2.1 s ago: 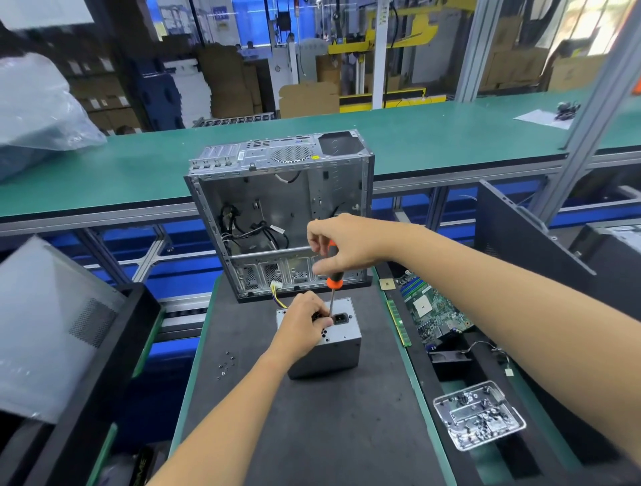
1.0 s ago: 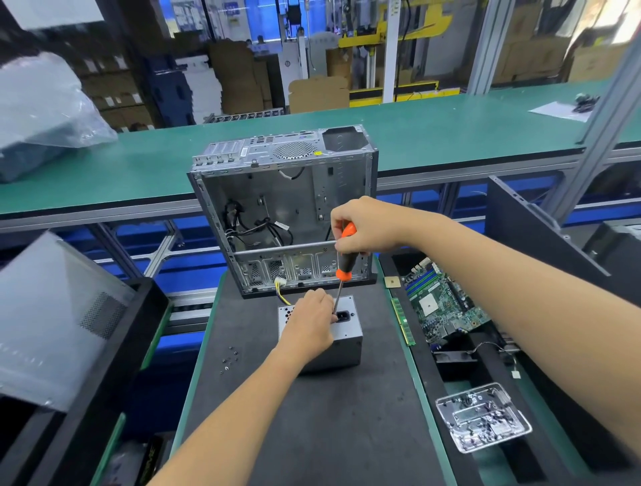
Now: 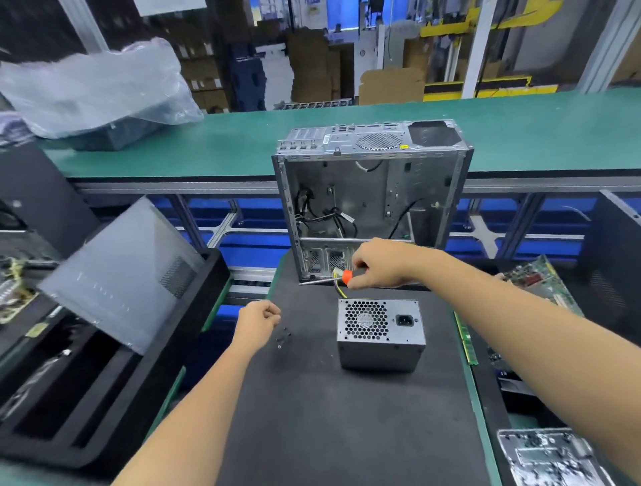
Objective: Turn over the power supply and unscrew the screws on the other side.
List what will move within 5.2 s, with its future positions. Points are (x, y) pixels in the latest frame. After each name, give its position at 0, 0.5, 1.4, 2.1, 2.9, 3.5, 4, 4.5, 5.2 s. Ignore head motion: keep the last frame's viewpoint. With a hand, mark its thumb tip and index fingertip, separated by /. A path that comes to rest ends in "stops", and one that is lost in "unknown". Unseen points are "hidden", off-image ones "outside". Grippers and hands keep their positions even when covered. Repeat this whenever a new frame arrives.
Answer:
orange and black screwdriver: (348, 277) (343, 280) (369, 278) (441, 276) (431, 277) (432, 280) (429, 281) (433, 277) (428, 281)
left hand: (275, 317)/(280, 316) (273, 333)/(280, 331) (340, 293)/(345, 293) (417, 315)/(422, 315) (416, 315)/(419, 318) stops
right hand: (346, 279)/(374, 273) (342, 283)/(364, 275) (372, 279)/(392, 270) (427, 240)/(442, 245) (414, 241)/(431, 245) (433, 267)/(426, 265) (414, 262)/(426, 257) (415, 234)/(431, 243) (431, 268)/(413, 256)

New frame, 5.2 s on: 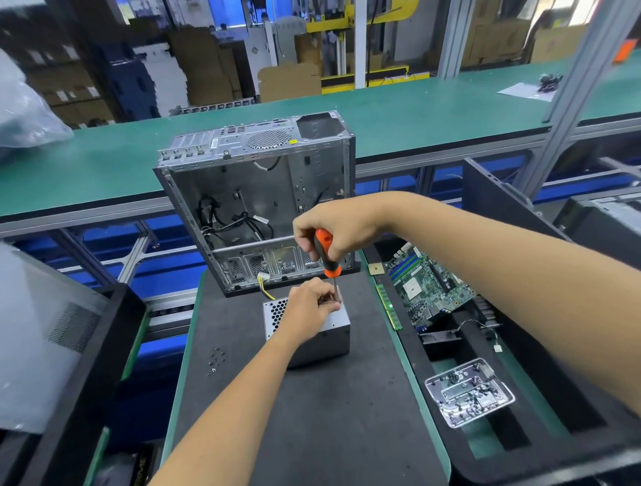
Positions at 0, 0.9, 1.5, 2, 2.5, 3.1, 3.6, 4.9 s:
orange and black screwdriver: (332, 268) (333, 265) (338, 263) (335, 264) (332, 265) (330, 263) (335, 263) (344, 261)
right hand: (332, 254)/(313, 247) (326, 248)/(321, 240) (322, 228)/(325, 229) (333, 247)/(323, 239) (314, 248)/(318, 233) (320, 242)/(310, 231) (319, 245)/(323, 236) (324, 228)/(336, 227)

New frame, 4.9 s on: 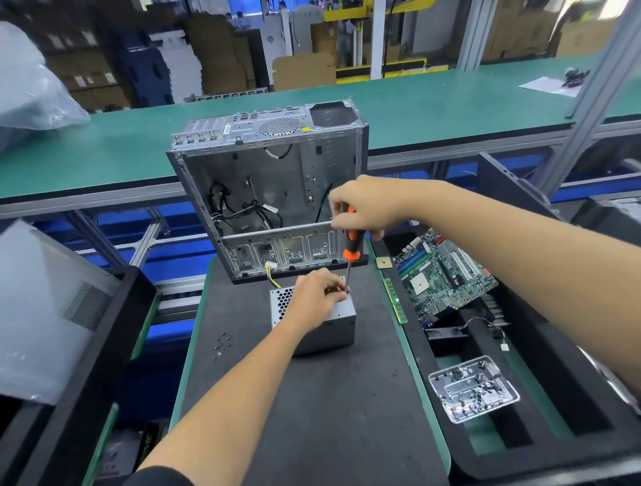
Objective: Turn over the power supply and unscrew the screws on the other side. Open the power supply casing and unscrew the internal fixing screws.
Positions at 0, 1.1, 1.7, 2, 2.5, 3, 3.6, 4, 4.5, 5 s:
orange and black screwdriver: (353, 252) (323, 247) (256, 258) (249, 254) (249, 251) (249, 254) (255, 254) (323, 253) (358, 314) (354, 334)
left hand: (346, 293)/(348, 292) (286, 271)/(285, 265) (218, 323)/(220, 322) (207, 335)/(216, 331) (209, 335)/(215, 332) (203, 335)/(215, 330) (223, 302)/(231, 299) (287, 277)/(276, 294) (281, 283)/(281, 309) (283, 278)/(291, 306)
right hand: (335, 218)/(346, 217) (332, 251)/(343, 246) (276, 275)/(287, 267) (271, 275)/(282, 266) (270, 271)/(283, 263) (271, 275)/(284, 265) (274, 268)/(286, 265) (340, 257)/(347, 259) (362, 308)/(372, 314) (351, 292)/(365, 303)

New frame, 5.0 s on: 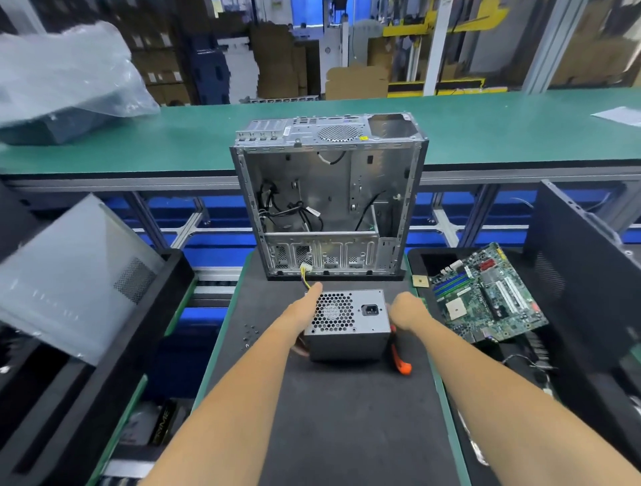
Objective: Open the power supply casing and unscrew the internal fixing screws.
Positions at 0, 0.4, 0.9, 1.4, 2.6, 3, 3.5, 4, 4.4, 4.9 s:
power supply unit: (347, 325) (347, 323) (350, 325) (342, 342) (340, 343) (341, 343) (340, 342) (346, 306) stops
grey metal power supply cover: hidden hidden (344, 299) (341, 325) (340, 327) (340, 327) (340, 326) hidden hidden hidden
left hand: (320, 280)/(323, 309) (310, 277)/(339, 310) (322, 314)/(332, 311) (317, 302)/(318, 314) (310, 292)/(314, 311) (312, 292)/(320, 313) (320, 300)/(317, 330) (301, 257)/(315, 297) (315, 268)/(307, 298) (321, 276)/(307, 288)
right hand: (385, 305)/(398, 319) (371, 293)/(366, 315) (372, 304)/(370, 304) (362, 292)/(371, 301) (359, 290)/(365, 287) (350, 292)/(361, 287) (350, 302)/(359, 318) (358, 259)/(365, 270) (369, 261)/(385, 278) (365, 274)/(377, 284)

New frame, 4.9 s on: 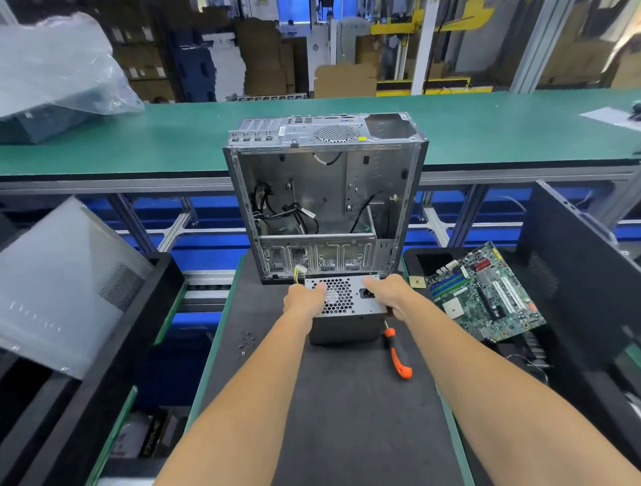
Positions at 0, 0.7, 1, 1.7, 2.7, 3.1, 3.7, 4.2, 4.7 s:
power supply unit: (347, 309) (346, 310) (345, 311) (347, 315) (345, 358) (346, 359) (344, 353) (341, 352) (339, 343)
grey metal power supply cover: hidden (342, 278) (344, 280) (343, 284) (344, 317) (345, 317) (344, 307) (341, 304) (339, 293)
left hand: (320, 281)/(305, 292) (322, 299)/(312, 304) (326, 300)/(327, 307) (310, 276)/(337, 297) (308, 292)/(331, 307) (310, 289)/(332, 305) (310, 283)/(322, 300) (307, 279)/(320, 298) (300, 268)/(314, 285)
right hand: (365, 277)/(376, 287) (362, 284)/(370, 294) (380, 266)/(371, 305) (366, 274)/(366, 300) (361, 295)/(367, 304) (357, 296)/(375, 300) (357, 288)/(364, 303) (358, 286)/(367, 301) (359, 268)/(367, 280)

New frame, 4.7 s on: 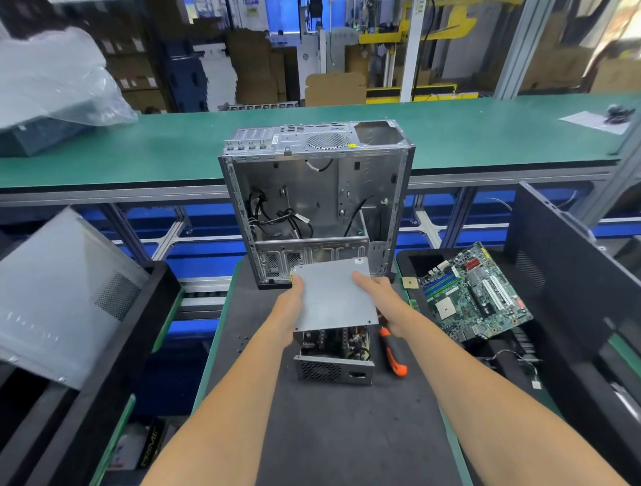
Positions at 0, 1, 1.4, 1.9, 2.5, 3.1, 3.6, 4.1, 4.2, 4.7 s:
orange and black screwdriver: (386, 336) (386, 336) (386, 336) (386, 336) (386, 336) (386, 336) (386, 336) (386, 343) (386, 344) (381, 284)
power supply unit: (335, 353) (335, 353) (335, 353) (335, 353) (335, 353) (335, 353) (335, 353) (337, 343) (337, 343) (348, 348)
grey metal power supply cover: (334, 295) (245, 290) (242, 302) (243, 292) (236, 297) (241, 315) (253, 313) stops
left hand: (296, 272)/(310, 289) (214, 258)/(223, 272) (206, 291)/(216, 279) (218, 289)/(225, 271) (210, 301)/(227, 287) (216, 308)/(228, 307) (282, 276)/(290, 278) (327, 300)/(317, 293) (327, 301)/(318, 299) (327, 304)/(314, 314)
right hand: (352, 270)/(361, 282) (282, 240)/(285, 248) (267, 265)/(280, 263) (285, 295)/(287, 300) (282, 307)/(282, 307) (283, 317)/(285, 319) (337, 257)/(336, 269) (378, 339)/(388, 336) (378, 343)/(389, 341) (391, 296)/(389, 301)

